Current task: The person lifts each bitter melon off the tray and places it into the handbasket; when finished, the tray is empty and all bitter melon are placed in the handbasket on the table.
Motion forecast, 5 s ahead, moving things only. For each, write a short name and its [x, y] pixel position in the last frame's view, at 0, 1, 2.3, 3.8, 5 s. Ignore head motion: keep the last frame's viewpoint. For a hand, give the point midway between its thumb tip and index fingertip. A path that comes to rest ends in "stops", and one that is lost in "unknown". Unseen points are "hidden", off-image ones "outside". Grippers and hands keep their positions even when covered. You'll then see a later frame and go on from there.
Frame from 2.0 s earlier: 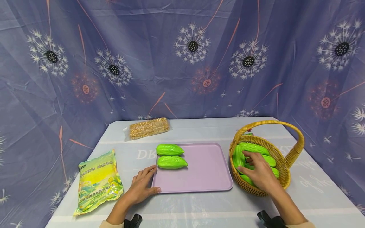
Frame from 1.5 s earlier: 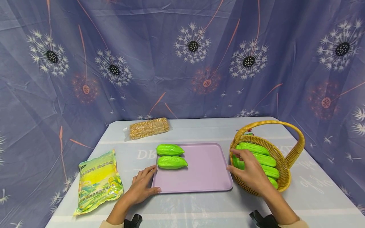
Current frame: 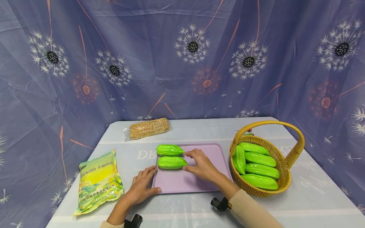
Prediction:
green bitter melon: [172, 163] [172, 163] [182, 159] [229, 153] [259, 147]
right hand: [184, 163] [175, 163] [186, 160] [237, 155] [268, 148]

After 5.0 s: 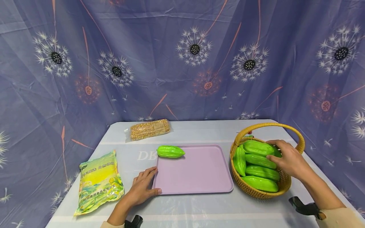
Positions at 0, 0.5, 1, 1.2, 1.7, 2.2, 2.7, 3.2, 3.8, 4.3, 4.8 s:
right hand: [269, 150] [265, 146] [263, 145] [263, 146] [264, 150] [261, 149] [261, 150] [260, 148] [258, 145] [251, 148] [236, 157]

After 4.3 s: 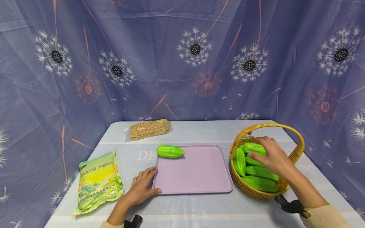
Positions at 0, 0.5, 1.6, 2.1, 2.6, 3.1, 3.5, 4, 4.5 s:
right hand: [251, 148] [237, 157] [198, 161] [186, 158] [180, 155] [176, 153] [174, 151] [173, 149] [171, 148]

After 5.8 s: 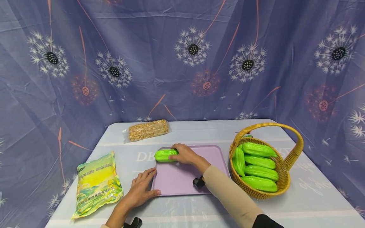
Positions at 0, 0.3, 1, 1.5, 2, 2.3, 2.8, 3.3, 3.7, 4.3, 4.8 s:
green bitter melon: [168, 155] [168, 156] [173, 150] [178, 150] [189, 152] [196, 154] [212, 157] [230, 161] [242, 161] [254, 160] [258, 160]
right hand: [169, 154] [169, 155] [174, 150] [180, 150] [191, 152] [199, 155] [215, 159] [234, 162] [246, 162] [259, 160] [264, 161]

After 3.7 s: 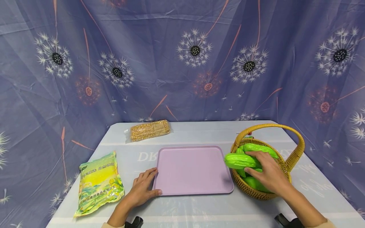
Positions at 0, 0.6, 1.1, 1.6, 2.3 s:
green bitter melon: [242, 161] [255, 160] [259, 160] stops
right hand: [247, 163] [260, 161] [265, 161] [267, 163] [268, 163]

